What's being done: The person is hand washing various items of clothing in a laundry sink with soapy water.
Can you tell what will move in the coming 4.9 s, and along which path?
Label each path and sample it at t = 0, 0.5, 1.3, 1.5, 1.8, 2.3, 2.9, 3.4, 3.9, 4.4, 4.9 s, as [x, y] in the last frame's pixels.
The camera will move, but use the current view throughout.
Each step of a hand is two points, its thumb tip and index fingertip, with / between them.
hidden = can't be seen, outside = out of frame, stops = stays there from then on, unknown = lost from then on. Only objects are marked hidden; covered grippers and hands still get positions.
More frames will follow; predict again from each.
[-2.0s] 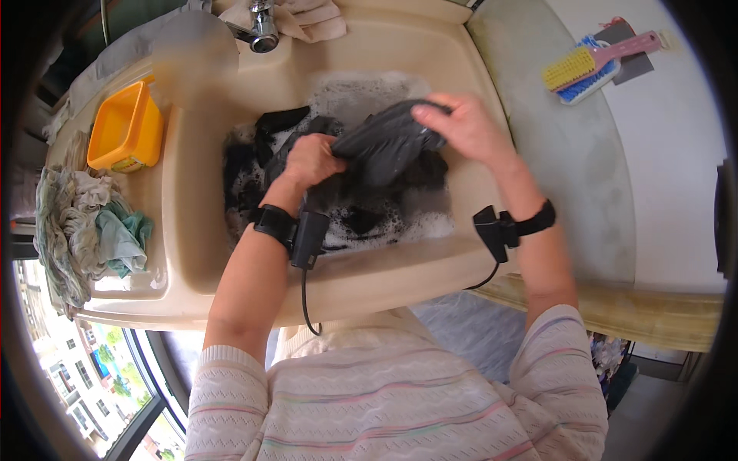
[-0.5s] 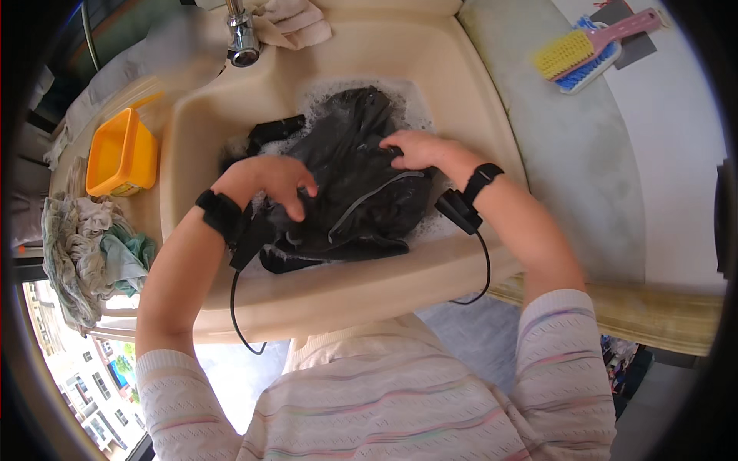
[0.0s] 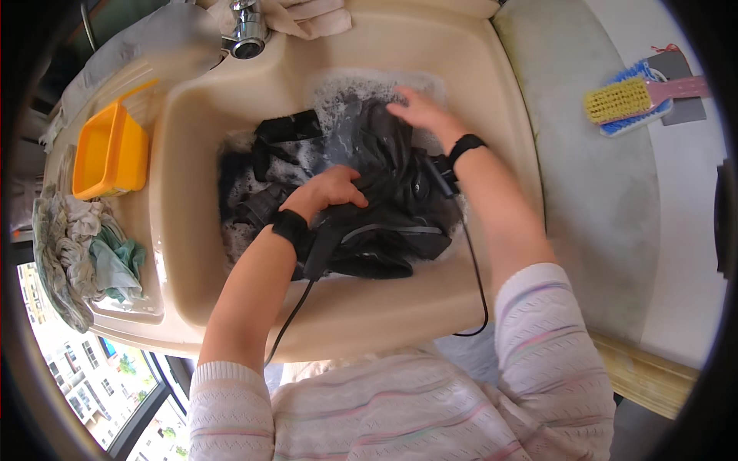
dark gray pants: [378, 184] [361, 192] [369, 196] [367, 196] [364, 208] [365, 191] [351, 178] [358, 167] [361, 161] [366, 148] [371, 149]
left hand: [363, 202]/[358, 187] [311, 148]/[329, 156] [340, 186]/[330, 168] [309, 158]/[310, 155] [306, 136]/[324, 145] [308, 139]/[314, 139] [292, 117]/[286, 96] [273, 232]/[292, 201] [276, 208]/[290, 185] [318, 189]/[323, 181] [315, 191]/[314, 183]
right hand: [391, 105]/[395, 94] [357, 147]/[364, 126] [373, 158]/[379, 141] [391, 133]/[392, 132] [308, 170]/[319, 162] [407, 124]/[415, 122] [380, 139]/[391, 127] [402, 242]/[399, 234] [392, 240]/[384, 223] [401, 197]/[394, 175] [407, 186]/[404, 182]

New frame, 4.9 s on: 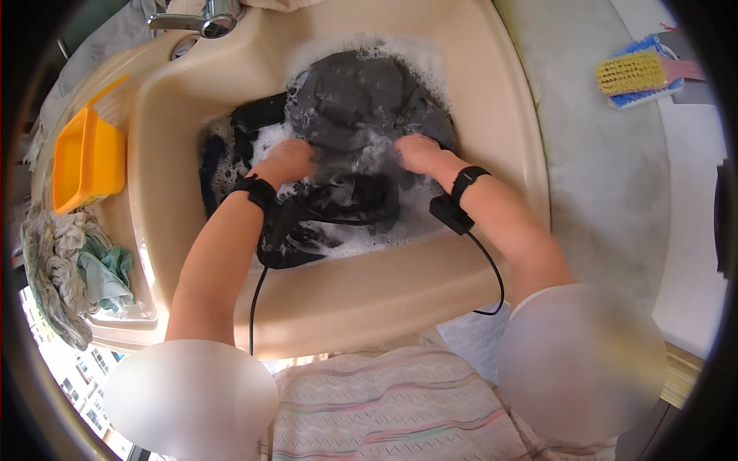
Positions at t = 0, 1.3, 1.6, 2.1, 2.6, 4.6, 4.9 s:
dark gray pants: [363, 121] [367, 124] [376, 127] [371, 125] [444, 65] [499, 5] [377, 105]
left hand: [306, 168]/[305, 160] [357, 165]/[359, 120] [356, 175]/[370, 150] [365, 154]/[371, 163] [284, 149]/[291, 142] [295, 174]/[299, 162] [304, 175]/[309, 164]
right hand: [403, 158]/[400, 153] [369, 146]/[370, 149] [402, 171]/[384, 136] [365, 197]/[360, 129] [597, 16]/outside unknown

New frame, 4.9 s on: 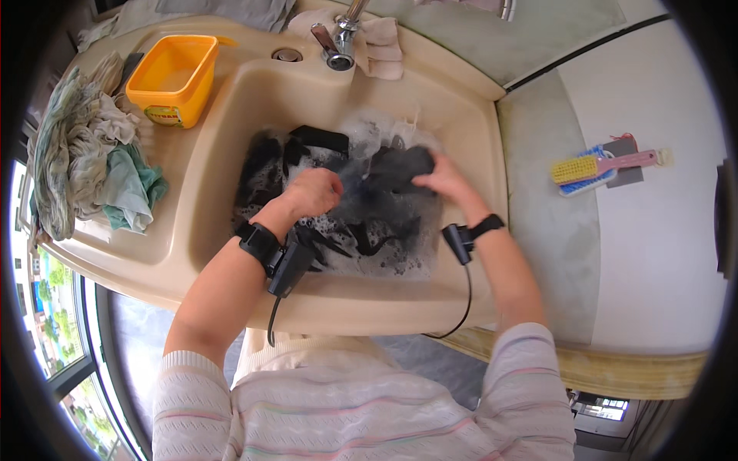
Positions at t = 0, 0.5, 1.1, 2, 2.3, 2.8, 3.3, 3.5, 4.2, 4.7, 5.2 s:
dark gray pants: [394, 169] [366, 185] [484, 107] [382, 188] [423, 185] [399, 207] [389, 209] [391, 212] [450, 235] [404, 195] [392, 195]
left hand: [334, 199]/[337, 193] [327, 204]/[328, 197] [373, 197]/[362, 121] [401, 177]/[418, 150] [445, 176]/[449, 152] [408, 243]/[399, 189] [400, 240]/[399, 224] [409, 238]/[407, 233] [450, 221]/[486, 237] [355, 213]/[361, 186] [358, 170]/[378, 139]
right hand: [418, 178]/[424, 157] [378, 214]/[375, 197] [558, 97]/[538, 71] [384, 235]/[401, 190] [366, 219]/[374, 185] [425, 172]/[412, 168] [402, 174]/[387, 181] [392, 175]/[385, 190] [496, 194]/[457, 167] [435, 194]/[436, 182] [426, 202]/[403, 202]

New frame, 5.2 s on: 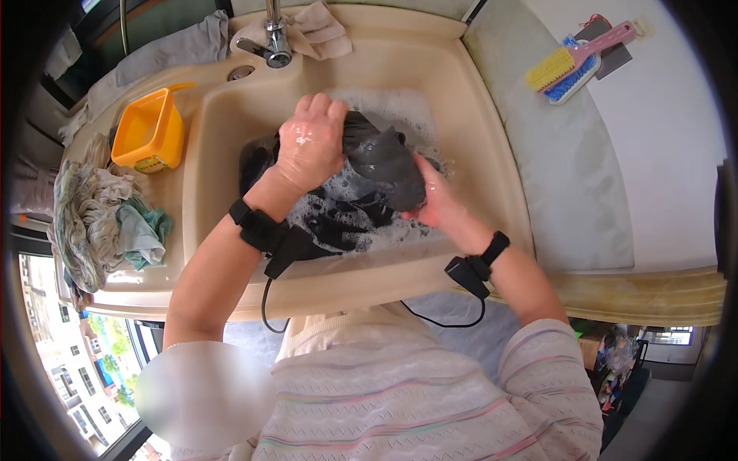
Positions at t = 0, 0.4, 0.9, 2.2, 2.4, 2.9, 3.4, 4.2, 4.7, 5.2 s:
dark gray pants: [375, 159] [383, 163] [390, 188] [364, 152] [373, 157] [393, 165] [402, 183] [28, 193] [68, 291] [67, 283]
black garment: [340, 222] [340, 222] [340, 222] [340, 222] [340, 222] [340, 222] [340, 222] [340, 222] [340, 222] [322, 230]
left hand: [333, 146]/[339, 111] [339, 185]/[339, 155] [355, 227]/[373, 207] [328, 158]/[320, 128] [348, 160]/[360, 120] [402, 260]/[404, 246] [369, 220]/[386, 196] unknown
right hand: [412, 155]/[393, 163] [444, 146]/[426, 142] [441, 201]/[435, 130] [418, 135]/[409, 138] [416, 157]/[397, 162] [399, 115]/[390, 123] [415, 148]/[404, 155] [409, 188]/[407, 192] [377, 173]/[379, 176] [346, 225]/[342, 210]

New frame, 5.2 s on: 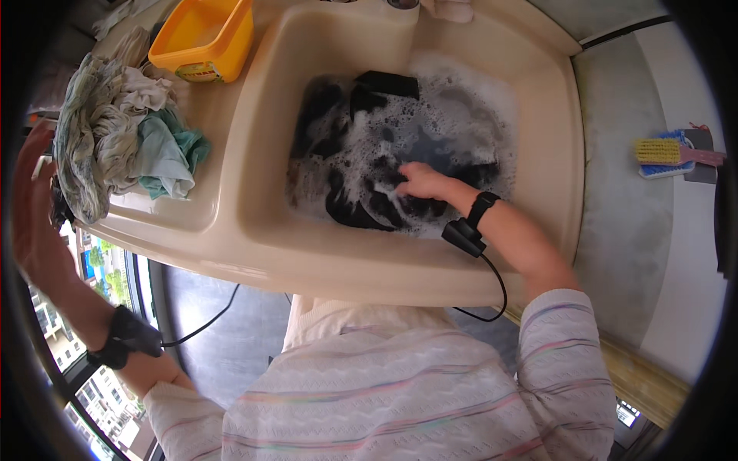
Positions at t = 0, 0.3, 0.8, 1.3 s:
black garment: [386, 199] [417, 182] [430, 179] [448, 176]
small brown cloth: [307, 187] [307, 187] [334, 195] [370, 142]
left hand: [49, 166]/[42, 133] [337, 123]/[343, 105] [324, 205]/[325, 182] [381, 132]/[383, 137]
right hand: [399, 194]/[398, 176] [450, 178]/[446, 170] [483, 164]/[490, 143] [509, 148]/[507, 150]

